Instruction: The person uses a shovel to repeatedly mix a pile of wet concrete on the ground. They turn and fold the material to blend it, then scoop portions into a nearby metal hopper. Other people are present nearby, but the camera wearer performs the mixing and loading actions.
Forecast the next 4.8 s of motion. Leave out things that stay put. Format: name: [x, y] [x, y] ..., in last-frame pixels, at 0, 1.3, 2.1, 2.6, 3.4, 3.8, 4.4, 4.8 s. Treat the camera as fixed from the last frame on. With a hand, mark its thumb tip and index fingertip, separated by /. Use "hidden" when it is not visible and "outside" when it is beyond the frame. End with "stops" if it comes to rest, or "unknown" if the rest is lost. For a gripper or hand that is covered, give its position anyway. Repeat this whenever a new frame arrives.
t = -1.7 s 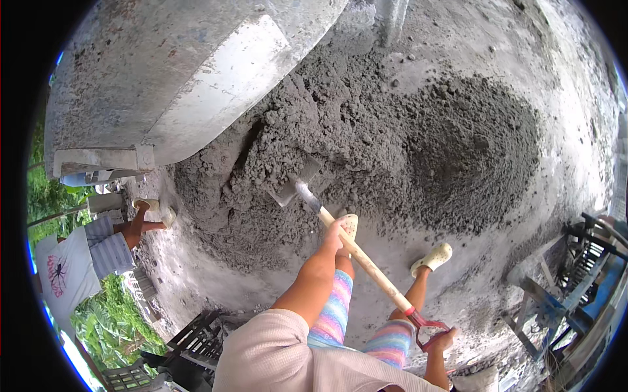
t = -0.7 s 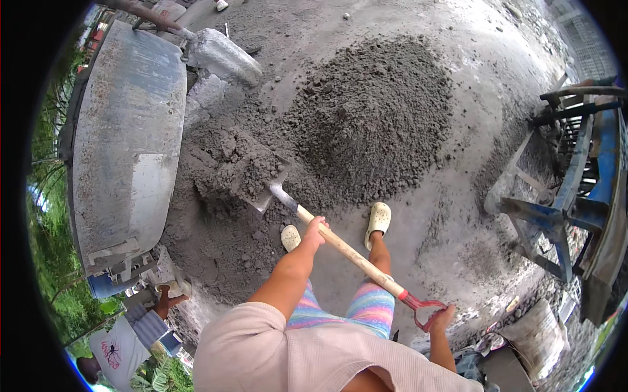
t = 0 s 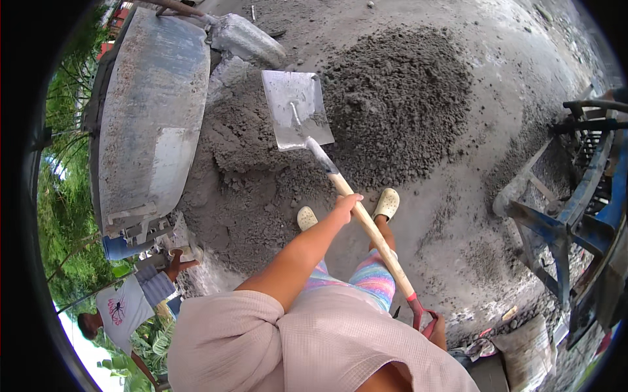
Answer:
shovel with wooden shaft and red grip: [351, 199] [274, 307] [273, 281] [268, 301] [288, 249] [304, 245] [318, 259] [340, 243]
left hand: [361, 197]/[357, 197] [294, 276]/[296, 276] [291, 254]/[292, 255] [267, 277]/[275, 277] [283, 225]/[292, 230] [297, 226]/[297, 229] [314, 243]/[316, 245] [341, 227]/[338, 229]
right hand: [440, 313]/[431, 315] [308, 351]/[308, 352] [303, 322]/[301, 320] [298, 311]/[296, 310] [348, 318]/[341, 321] [381, 306]/[371, 309] [405, 325]/[393, 328] [422, 331]/[411, 332]

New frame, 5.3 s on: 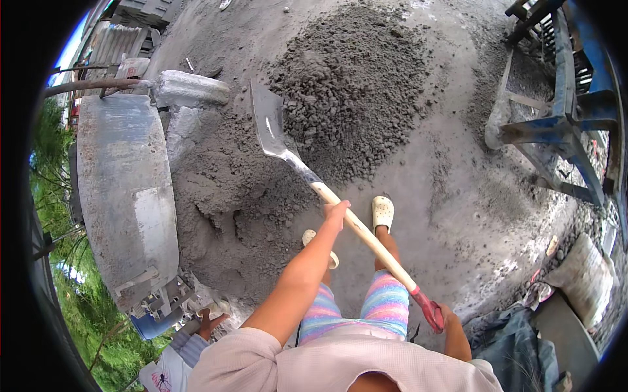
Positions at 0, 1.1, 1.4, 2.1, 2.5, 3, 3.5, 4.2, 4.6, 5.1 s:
shovel with wooden shaft and red grip: [345, 215] [375, 314] [358, 307] [319, 310] [295, 273] [303, 258] [323, 247] [356, 259] [357, 227] [330, 219]
left hand: [348, 203]/[343, 205] [392, 295]/[392, 298] [373, 287]/[375, 289] [338, 288]/[341, 284] [306, 271]/[310, 269] [296, 248]/[302, 251] [305, 235]/[306, 238] [349, 243]/[348, 245] [360, 214]/[354, 214] [320, 201]/[320, 203]
right hand: [435, 303]/[430, 307] [454, 382]/[451, 384] [434, 351]/[432, 354] [370, 352]/[370, 352] [359, 274]/[361, 275] [382, 282]/[387, 286] [414, 253]/[410, 260] [459, 319]/[452, 322] [427, 322]/[421, 324] [453, 290]/[446, 298]

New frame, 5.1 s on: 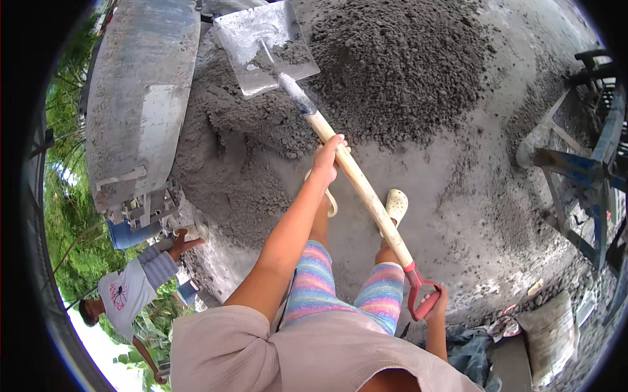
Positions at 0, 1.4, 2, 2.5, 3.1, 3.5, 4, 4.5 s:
shovel with wooden shaft and red grip: [345, 163] [327, 235] [323, 203] [332, 198] [350, 196] [362, 219] [374, 182] [341, 147]
left hand: [342, 138]/[340, 142] [353, 232]/[353, 234] [336, 219]/[339, 222] [326, 176]/[329, 185] [335, 172]/[335, 176] [359, 197]/[357, 200] [379, 160]/[373, 159] [332, 115]/[317, 116]
right hand: [443, 284]/[434, 290] [384, 309]/[380, 311] [394, 254]/[389, 258] [418, 275]/[407, 279] [445, 258]/[438, 260] [457, 315]/[449, 318] [419, 308]/[412, 309] [420, 271]/[415, 280]

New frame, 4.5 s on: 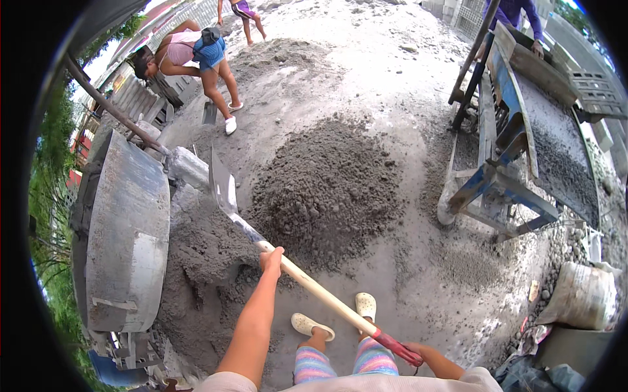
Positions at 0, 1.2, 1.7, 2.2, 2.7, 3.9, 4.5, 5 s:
shovel with wooden shaft and red grip: [294, 271] [340, 389] [339, 376] [277, 373] [265, 349] [298, 332] [320, 345] [316, 301]
left hand: [282, 250]/[273, 254] [357, 367]/[359, 370] [358, 359]/[360, 361] [300, 360]/[302, 361] [286, 340]/[289, 339] [273, 328]/[275, 332] [308, 332]/[308, 334] [310, 279]/[307, 279]
right hand: [399, 343]/[399, 352] outside outside [317, 385]/[320, 387] [307, 345]/[309, 343] [367, 307]/[366, 316] [433, 361]/[425, 370] [395, 376]/[389, 381]

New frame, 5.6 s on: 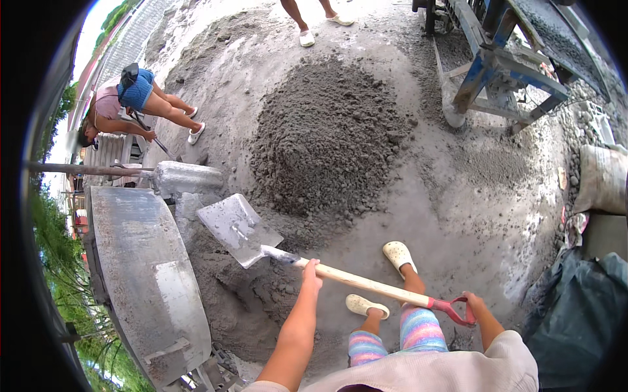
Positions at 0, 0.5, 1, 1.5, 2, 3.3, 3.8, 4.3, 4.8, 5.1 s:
shovel with wooden shaft and red grip: [336, 274] [324, 348] [303, 367] [307, 363] outside [312, 355] [306, 345] [291, 351] [379, 263] [444, 242]
left hand: [316, 260]/[315, 261] [288, 295]/[293, 301] [293, 320]/[303, 323] [299, 319]/[307, 321] [295, 334]/[300, 337] [295, 325]/[306, 326] [291, 330]/[299, 330] [300, 321]/[307, 321] [372, 250]/[379, 245] [441, 220]/[444, 220]
right hand: [466, 293]/[464, 302] outside outside outside outside outside outside outside unknown

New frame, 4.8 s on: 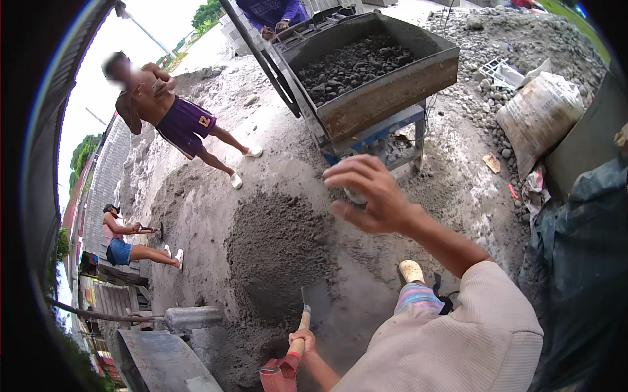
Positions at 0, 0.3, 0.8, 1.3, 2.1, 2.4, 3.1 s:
shovel with wooden shaft and red grip: [298, 341] [335, 315] [350, 298] [360, 298] [379, 265] [355, 284] [367, 291]
left hand: [289, 335]/[294, 331] [326, 303]/[330, 301] [341, 287]/[345, 286] [350, 287]/[354, 284] [353, 273]/[357, 273] [350, 282]/[353, 282] [354, 284]/[361, 280]
right hand: [337, 205]/[331, 183] [399, 91]/[407, 58] [387, 95]/[386, 67] [381, 87]/[379, 60] [380, 77]/[378, 56] [374, 75]/[367, 60] [388, 73]/[381, 56]

